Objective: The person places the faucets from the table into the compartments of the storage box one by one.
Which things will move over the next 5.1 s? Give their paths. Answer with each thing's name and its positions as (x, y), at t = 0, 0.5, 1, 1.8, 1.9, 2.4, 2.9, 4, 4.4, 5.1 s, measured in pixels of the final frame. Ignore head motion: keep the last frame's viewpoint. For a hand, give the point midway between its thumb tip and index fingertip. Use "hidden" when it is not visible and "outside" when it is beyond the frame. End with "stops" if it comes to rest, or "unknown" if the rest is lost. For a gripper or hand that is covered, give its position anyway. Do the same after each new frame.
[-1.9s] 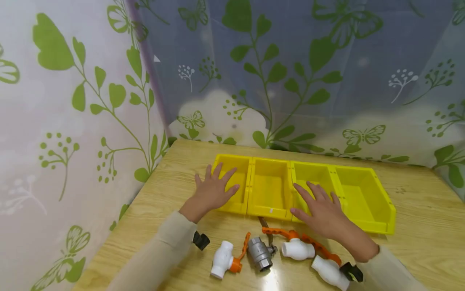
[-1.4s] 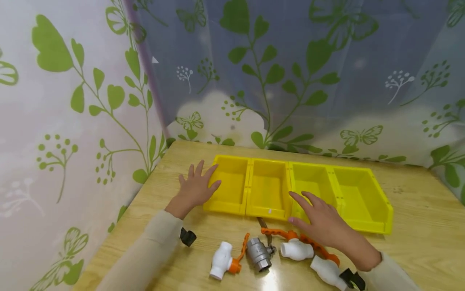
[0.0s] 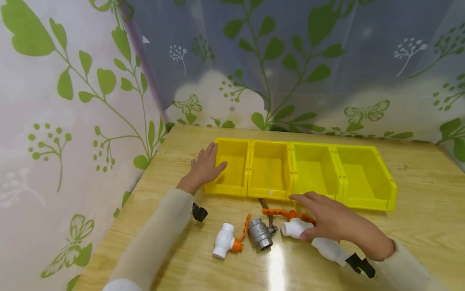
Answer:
white plastic valve faucet with orange handle: (329, 249) (329, 249) (329, 249) (329, 249) (329, 249) (329, 249) (329, 249) (328, 249) (330, 248) (337, 236)
right hand: (291, 214) (298, 218) (307, 218) (301, 226) (301, 227) (304, 234) (307, 235) (314, 240) (318, 243) (324, 232)

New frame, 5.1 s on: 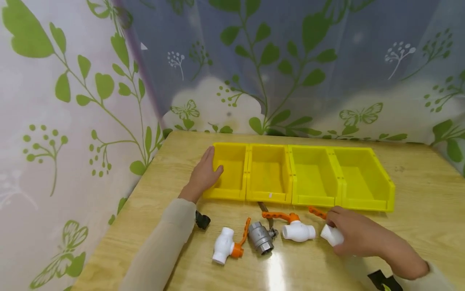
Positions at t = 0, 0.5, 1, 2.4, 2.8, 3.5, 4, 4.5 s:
white plastic valve faucet with orange handle: (338, 238) (349, 221) (354, 197) (358, 186) stops
right hand: (325, 234) (333, 218) (338, 194) (343, 186) (344, 185) stops

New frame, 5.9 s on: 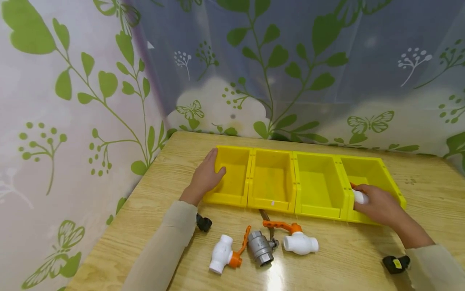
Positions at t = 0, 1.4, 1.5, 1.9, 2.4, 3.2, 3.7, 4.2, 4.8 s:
right hand: (344, 194) (344, 193) (343, 194) (343, 193) (345, 193) (345, 193) (344, 201) (328, 209) (309, 211)

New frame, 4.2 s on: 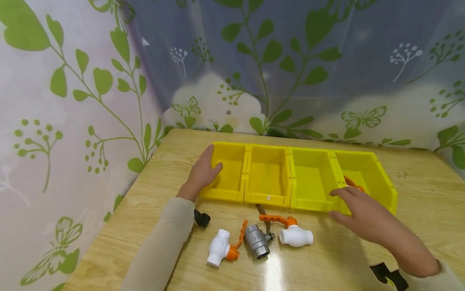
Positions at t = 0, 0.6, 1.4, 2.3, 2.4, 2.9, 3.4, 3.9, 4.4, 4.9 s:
right hand: (323, 203) (304, 205) (291, 223) (288, 229) stops

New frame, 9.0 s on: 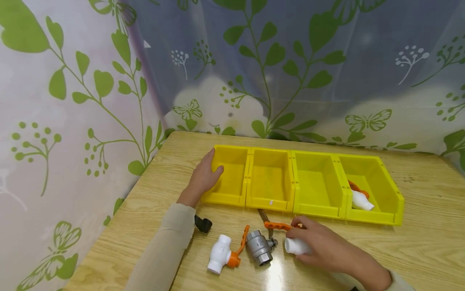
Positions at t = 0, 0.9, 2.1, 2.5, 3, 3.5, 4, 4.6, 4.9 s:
white plastic valve faucet with orange handle: (300, 245) (301, 246) (301, 246) (301, 245) (302, 243) (303, 242) (305, 242) (311, 231) (314, 225)
right hand: (288, 243) (288, 244) (288, 247) (289, 247) (289, 244) (290, 242) (291, 241) (297, 228) (300, 222)

